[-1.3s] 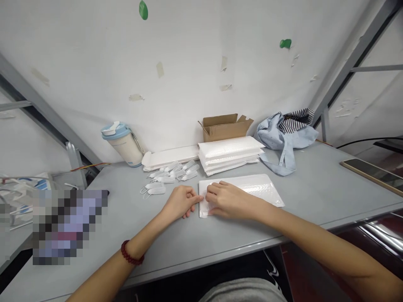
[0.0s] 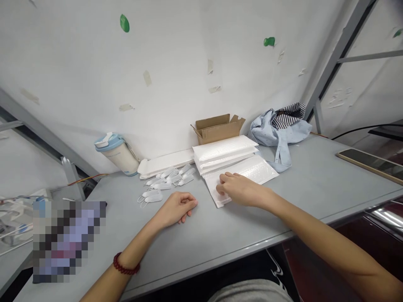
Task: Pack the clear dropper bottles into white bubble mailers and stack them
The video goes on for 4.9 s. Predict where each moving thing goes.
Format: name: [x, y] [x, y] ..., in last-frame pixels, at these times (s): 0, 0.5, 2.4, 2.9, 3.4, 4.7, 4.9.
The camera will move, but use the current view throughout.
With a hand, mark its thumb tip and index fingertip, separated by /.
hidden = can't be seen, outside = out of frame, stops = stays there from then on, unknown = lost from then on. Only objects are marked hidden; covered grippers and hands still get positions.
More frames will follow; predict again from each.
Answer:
white bubble mailer: [167, 162] [167, 162] [180, 157] [190, 173] [205, 199] [226, 201] [225, 199]
left hand: [200, 202]/[197, 208] [200, 203]/[197, 209] [160, 177]/[161, 178] unknown
right hand: [232, 191]/[225, 196] [235, 198]/[226, 183] unknown

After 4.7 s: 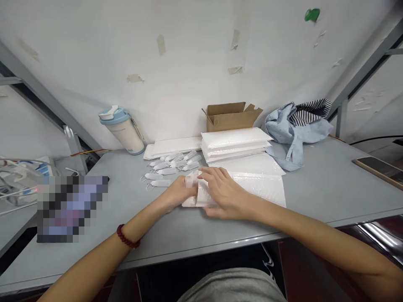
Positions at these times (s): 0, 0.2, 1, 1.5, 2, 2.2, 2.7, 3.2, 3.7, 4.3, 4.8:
white bubble mailer: [238, 190] [236, 188] [224, 175] [222, 178] [222, 176] [223, 175] [223, 176] [225, 175] [225, 176] [224, 175] [222, 178]
clear dropper bottle: [154, 176] [154, 176] [158, 175] [163, 161] [175, 164] [180, 166] hidden hidden hidden hidden hidden
clear dropper bottle: [160, 183] [160, 183] [160, 183] [160, 183] hidden hidden hidden [157, 174] [158, 153] [184, 168] hidden
left hand: [202, 190]/[201, 191] [201, 187]/[197, 193] [167, 175]/[164, 177] [166, 164]/[163, 162] [181, 169]/[185, 161] [180, 167]/[179, 162] [184, 172]/[189, 174] [159, 180]/[159, 177] [159, 152]/[155, 149] [187, 170]/[189, 173] [183, 164]/[193, 166]
right hand: [206, 205]/[197, 180] [206, 201]/[195, 177] [217, 180]/[209, 166] [214, 185]/[208, 168] [214, 185]/[207, 165] [214, 182]/[209, 162] [214, 183]/[208, 165] [215, 181]/[210, 163] [214, 183]/[209, 166] [214, 183]/[208, 165] [214, 186]/[206, 169]

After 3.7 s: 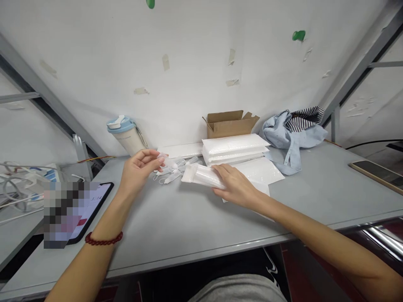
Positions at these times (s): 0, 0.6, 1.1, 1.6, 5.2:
white bubble mailer: [225, 180] [225, 180] [224, 182] [225, 179] [215, 182]
clear dropper bottle: [162, 159] [185, 173] hidden hidden hidden
left hand: [163, 158]/[159, 155] [189, 175]/[191, 178] [185, 169]/[194, 171] [176, 176]/[172, 175] unknown

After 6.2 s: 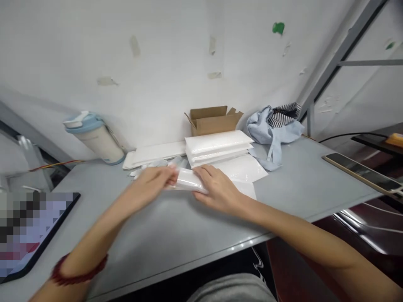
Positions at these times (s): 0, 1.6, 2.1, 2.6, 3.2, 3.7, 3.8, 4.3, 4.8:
white bubble mailer: [211, 183] [214, 211] [190, 193] [215, 186] [223, 182] [224, 178] [230, 176] stops
left hand: [176, 165]/[178, 179] [184, 182]/[197, 185] [188, 202]/[184, 167] unknown
right hand: [196, 190]/[192, 175] [225, 192]/[202, 164] [207, 204]/[187, 168] [195, 194]/[183, 184] [197, 192]/[189, 193] [226, 154]/[224, 148] [236, 154]/[238, 146] [248, 152]/[252, 154] [244, 155]/[259, 161]

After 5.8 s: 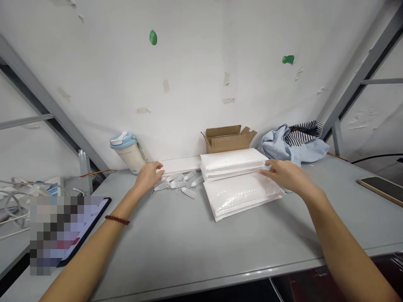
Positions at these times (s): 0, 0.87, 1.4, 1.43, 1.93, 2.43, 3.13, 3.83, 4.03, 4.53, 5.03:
white bubble mailer: [176, 165] [166, 146] [225, 213] [225, 212] [233, 211] [229, 214] [245, 207] [236, 214] [236, 214] [241, 207] [243, 208]
left hand: [164, 169]/[164, 169] [146, 162]/[144, 159] [194, 208]/[194, 214] [195, 210]/[191, 218] [193, 209]/[201, 201] [199, 211]/[201, 215] [183, 193]/[188, 187] [182, 190]/[185, 186] [188, 196]/[191, 188] [189, 185]/[193, 183] [187, 188]/[187, 191]
right hand: [259, 169]/[264, 167] [242, 168]/[244, 158] [215, 227]/[196, 219] [217, 225]/[197, 212] [214, 230]/[205, 199] [216, 226]/[210, 193] [225, 202]/[222, 183] [217, 213]/[218, 195] [216, 214]/[217, 196] [222, 201]/[221, 184] [222, 200]/[222, 185]

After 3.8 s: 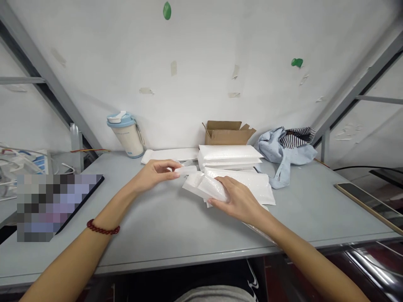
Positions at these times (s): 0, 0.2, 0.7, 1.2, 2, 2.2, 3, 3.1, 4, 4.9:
white bubble mailer: [228, 201] [229, 201] [234, 195] [235, 196] [227, 204] [227, 204] [226, 201] [226, 202] [225, 202] [218, 209]
clear dropper bottle: hidden hidden [185, 170] [185, 170] [193, 182] hidden hidden hidden hidden hidden
left hand: [181, 174]/[184, 171] [186, 180]/[189, 174] [187, 171]/[190, 171] [184, 174]/[183, 177] [199, 187]/[193, 194] [198, 186]/[199, 191] [172, 173]/[170, 177] [171, 173]/[169, 176] [197, 199]/[197, 206] [188, 188]/[191, 181]
right hand: [211, 199]/[214, 183] [210, 199]/[213, 184] [217, 188]/[218, 173] [218, 188]/[218, 174] [208, 205]/[209, 188] [208, 204]/[209, 188] [210, 200]/[211, 184] [210, 200]/[211, 184] [209, 206]/[207, 187] [200, 229]/[195, 201]

